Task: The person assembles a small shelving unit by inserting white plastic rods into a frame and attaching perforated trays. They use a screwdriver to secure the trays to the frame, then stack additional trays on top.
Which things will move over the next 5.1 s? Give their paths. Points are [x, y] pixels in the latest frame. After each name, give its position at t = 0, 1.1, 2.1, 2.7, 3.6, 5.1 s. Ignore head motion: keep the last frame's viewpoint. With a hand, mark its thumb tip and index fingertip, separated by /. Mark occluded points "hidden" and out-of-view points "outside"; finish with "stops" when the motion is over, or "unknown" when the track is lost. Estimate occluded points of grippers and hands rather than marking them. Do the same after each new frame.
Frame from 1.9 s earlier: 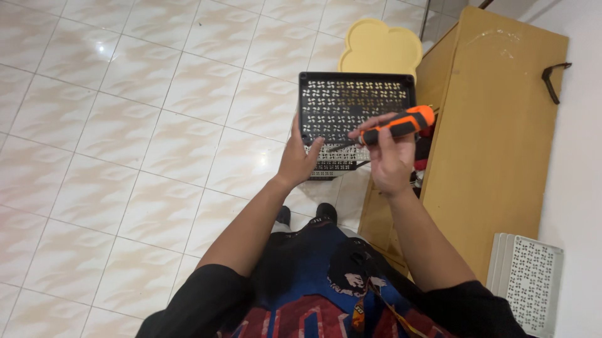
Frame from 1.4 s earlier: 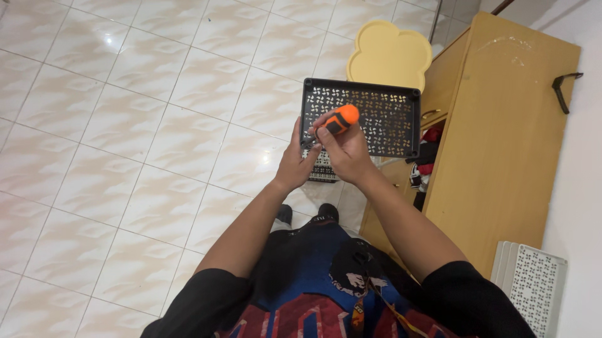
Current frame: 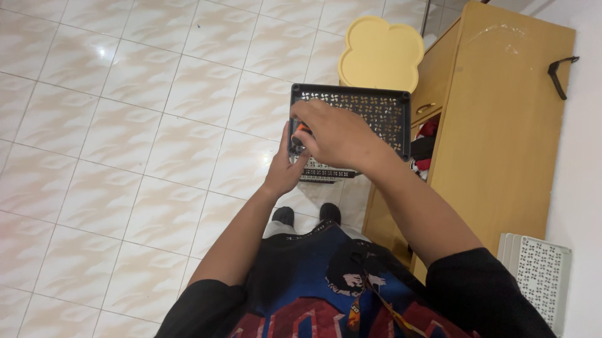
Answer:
orange and black screwdriver: [300, 132] [297, 140] [294, 132] [308, 133] [360, 130] [398, 183]
left hand: [308, 151]/[287, 121] [310, 158]/[289, 121] [309, 163]/[290, 128] [309, 154]/[286, 123] [310, 154]/[288, 122] [343, 187]/[354, 179]
right hand: [298, 134]/[300, 115] [293, 143]/[306, 128] [300, 145]/[308, 122] [301, 144]/[324, 123] [356, 129]/[351, 126] [394, 182]/[393, 173]

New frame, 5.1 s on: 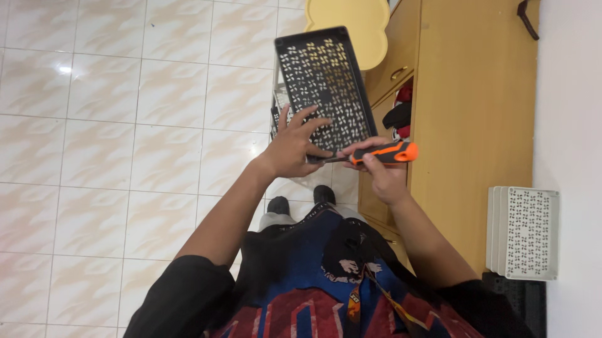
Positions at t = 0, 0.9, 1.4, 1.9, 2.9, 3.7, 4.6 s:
orange and black screwdriver: [370, 155] [272, 154] [280, 175] [277, 169] [295, 150] [291, 170] [291, 163]
shelving unit with black perforated top tray: [325, 96] [307, 98] [305, 99] [307, 100] [304, 99] stops
left hand: [318, 168]/[327, 158] [309, 164]/[313, 138] [315, 165]/[315, 138] [313, 166]/[314, 141] [312, 165]/[313, 147] [309, 167]/[308, 144] [308, 165]/[309, 148]
right hand: [366, 155]/[364, 146] [274, 163]/[271, 132] [279, 180]/[286, 151] [288, 173]/[290, 151] [290, 169]/[298, 150] [292, 177]/[303, 155] [286, 171]/[298, 151]

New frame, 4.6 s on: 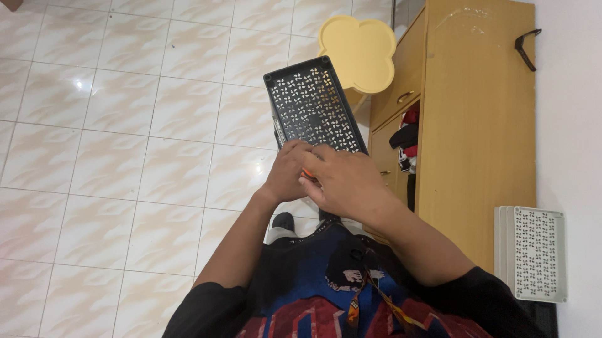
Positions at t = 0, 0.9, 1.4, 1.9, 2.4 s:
orange and black screwdriver: [308, 174] [412, 140] [514, 236] [523, 259] [527, 252]
shelving unit with black perforated top tray: [314, 118] [326, 122] [307, 117] [365, 127] [362, 129]
left hand: [319, 180]/[320, 165] [326, 178]/[329, 162] [300, 172]/[289, 147] [332, 171]/[342, 152] [324, 171]/[333, 153]
right hand: [300, 184]/[311, 165] [401, 148]/[386, 155] [496, 240]/[500, 243] [507, 266]/[516, 265] [454, 200]/[458, 197]

